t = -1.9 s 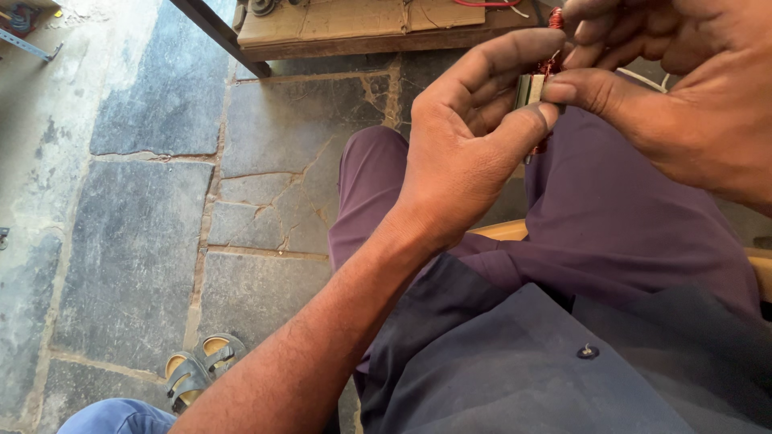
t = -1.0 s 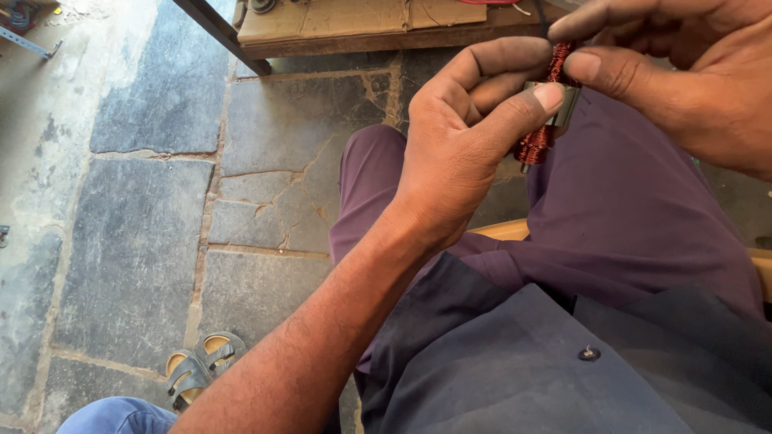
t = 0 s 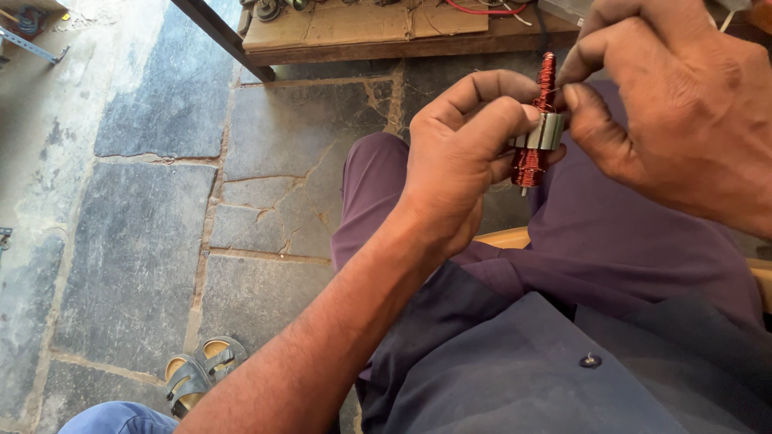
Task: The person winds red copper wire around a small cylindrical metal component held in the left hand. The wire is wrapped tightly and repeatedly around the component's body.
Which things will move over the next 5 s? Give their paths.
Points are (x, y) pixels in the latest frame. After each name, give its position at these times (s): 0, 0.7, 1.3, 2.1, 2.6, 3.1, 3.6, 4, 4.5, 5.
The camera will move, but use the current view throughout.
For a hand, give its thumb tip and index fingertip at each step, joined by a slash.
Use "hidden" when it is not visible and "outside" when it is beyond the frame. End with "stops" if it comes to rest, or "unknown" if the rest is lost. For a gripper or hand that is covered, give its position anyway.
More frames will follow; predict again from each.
small metal armature wound with red copper wire: (539, 130) (543, 121) (536, 122) (536, 151) (550, 149) (526, 121) (530, 121) (536, 130) (532, 129) (541, 131)
left hand: (527, 108)/(536, 94) (515, 98)/(544, 80) (518, 80)/(544, 78) (536, 110)/(549, 113) (546, 109)/(555, 112) (506, 78)/(527, 80) (508, 77)/(535, 78) (517, 87)/(547, 88) (521, 84)/(549, 91) (525, 104)/(546, 87)
right hand: (571, 93)/(589, 60) (599, 46)/(609, 51) (600, 56)/(604, 47) (577, 96)/(558, 79) (588, 83)/(575, 65) (542, 131)/(555, 86) (538, 149)/(549, 88) (545, 151)/(559, 93) (539, 150)/(557, 100) (589, 78)/(580, 63)

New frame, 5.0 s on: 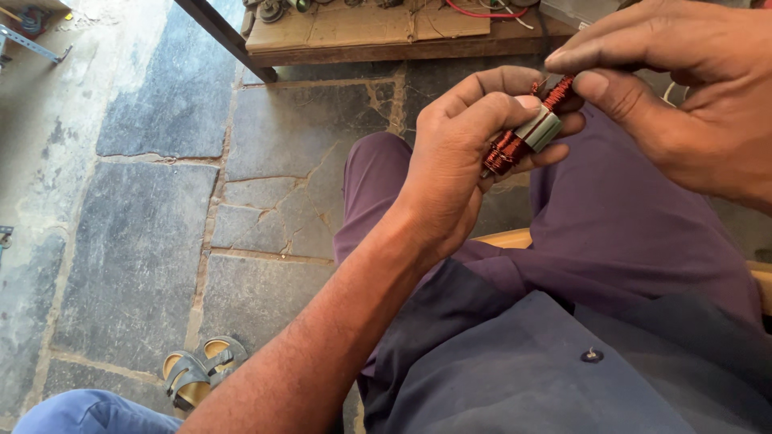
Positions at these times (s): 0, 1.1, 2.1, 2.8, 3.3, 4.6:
small metal armature wound with red copper wire: (536, 128) (527, 136) (531, 83) (545, 91) stops
left hand: (520, 100)/(541, 85) (512, 102)/(515, 113) (541, 99)/(521, 48) (552, 106)/(537, 58) (559, 115)/(535, 59) (564, 115)/(541, 60)
right hand: (582, 76)/(573, 61) (545, 125)/(549, 106) (605, 38)/(587, 33) (597, 37)/(592, 28) (594, 61)/(594, 57) (582, 76)/(583, 69)

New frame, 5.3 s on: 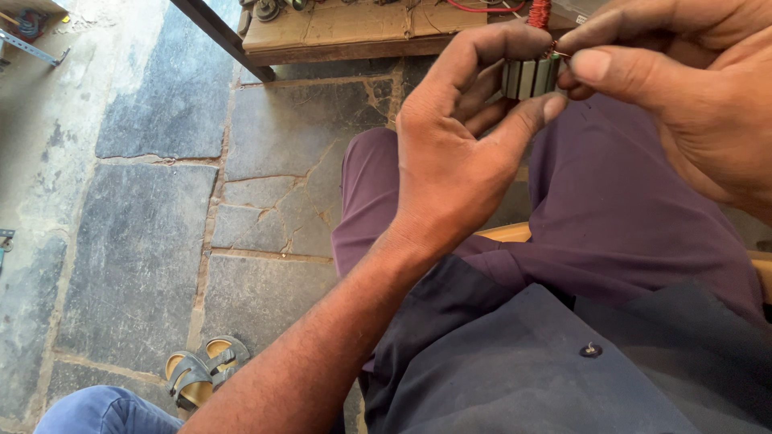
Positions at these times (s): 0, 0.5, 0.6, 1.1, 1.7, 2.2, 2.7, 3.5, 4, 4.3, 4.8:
small metal armature wound with red copper wire: (531, 77) (534, 77) (536, 79) (545, 83) (553, 90) (564, 108) (565, 116) (539, 113) (537, 115) (388, 84) (525, 89)
left hand: (556, 99)/(535, 52) (558, 104)/(538, 52) (562, 105)/(541, 52) (560, 98)/(544, 59) (532, 76)/(543, 63) (536, 87)/(556, 78) (533, 88)/(552, 90) (515, 75)/(534, 79) (511, 78)/(544, 86) (376, 33)/(405, 31) (549, 104)/(495, 26)
right hand: (587, 53)/(576, 40) (571, 48)/(578, 21) (571, 55)/(579, 24) (582, 53)/(581, 48) (599, 53)/(579, 46) (591, 82)/(587, 60) (596, 81)/(600, 53) (604, 68)/(616, 40) (588, 88)/(597, 79) (593, 70)/(601, 65) (580, 52)/(572, 36)

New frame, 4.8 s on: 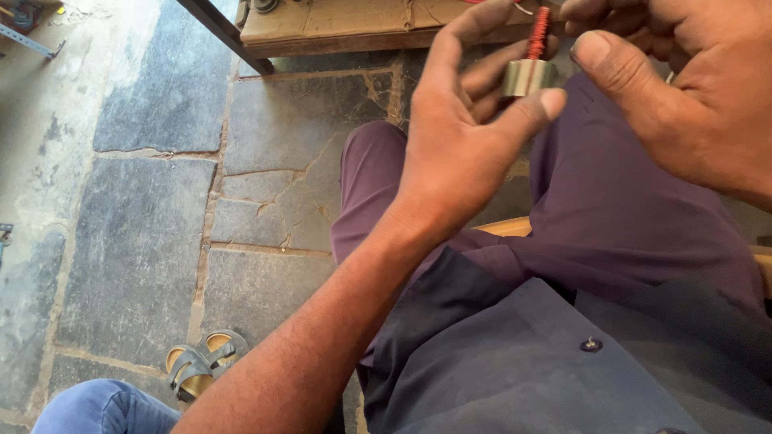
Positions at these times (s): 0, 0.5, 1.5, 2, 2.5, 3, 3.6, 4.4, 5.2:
small metal armature wound with red copper wire: (528, 80) (553, 93) (532, 63) (541, 67) (510, 53) (513, 46) (538, 66) (511, 57) (549, 76)
left hand: (553, 95)/(498, 13) (582, 118)/(527, 5) (552, 86)/(512, 25) (565, 88)/(531, 33) (535, 71)/(502, 25) (541, 71)/(503, 29) (567, 91)/(532, 43) (537, 72)/(493, 28) (570, 98)/(537, 51)
right hand: (585, 40)/(578, 23) (593, 43)/(603, 74) (601, 37)/(595, 26) (614, 45)/(615, 43) (596, 50)/(600, 48) (596, 38)/(593, 34) (599, 32)/(590, 25) (586, 48)/(567, 29) (625, 5)/(611, 20)

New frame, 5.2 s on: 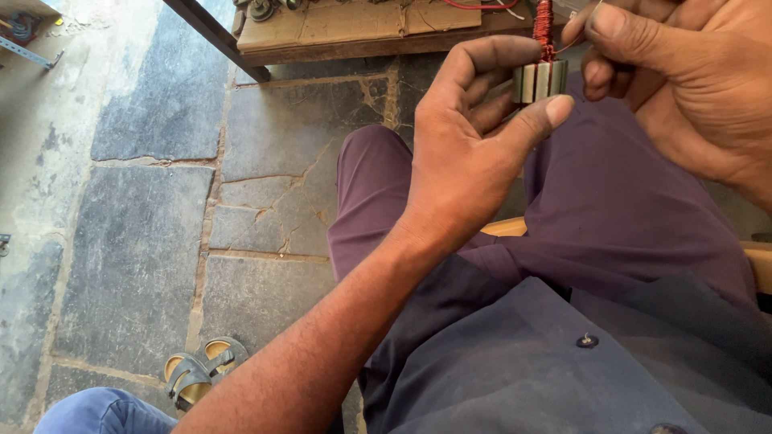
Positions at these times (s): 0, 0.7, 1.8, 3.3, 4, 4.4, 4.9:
small metal armature wound with red copper wire: (539, 82) (532, 98) (522, 137) (525, 107) (530, 105) (527, 106) (522, 101)
left hand: (560, 104)/(527, 58) (556, 116)/(509, 46) (543, 142)/(516, 109) (562, 114)/(515, 71) (568, 116)/(520, 69) (560, 115)/(532, 73) (553, 114)/(527, 70)
right hand: (610, 14)/(598, 29) (572, 56)/(550, 53) (554, 109)/(538, 91) (571, 76)/(560, 70) (580, 70)/(570, 70) (577, 77)/(565, 71) (567, 83)/(565, 70)

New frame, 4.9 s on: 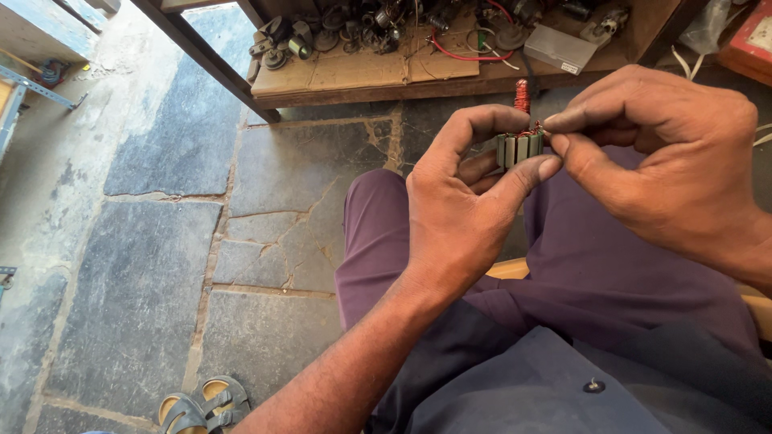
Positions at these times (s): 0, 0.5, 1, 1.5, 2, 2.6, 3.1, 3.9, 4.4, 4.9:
small metal armature wound with red copper wire: (520, 148) (522, 148) (516, 147) (522, 150) (528, 155) (526, 163) (529, 165) (529, 164) (529, 167) (535, 176)
left hand: (550, 162)/(524, 120) (551, 162)/(530, 117) (543, 160)/(526, 120) (547, 166)/(535, 134) (550, 161)/(536, 134) (543, 162)/(530, 145) (542, 153)/(530, 140) (543, 156)/(516, 129) (537, 152)/(530, 134) (534, 158)/(536, 148)
right hand: (561, 133)/(559, 122) (564, 128)/(562, 115) (556, 140)/(561, 112) (553, 142)/(560, 104) (569, 133)/(554, 121) (556, 150)/(542, 132) (560, 154)/(539, 127) (559, 154)/(542, 143) (561, 150)/(551, 140) (561, 149)/(563, 134)

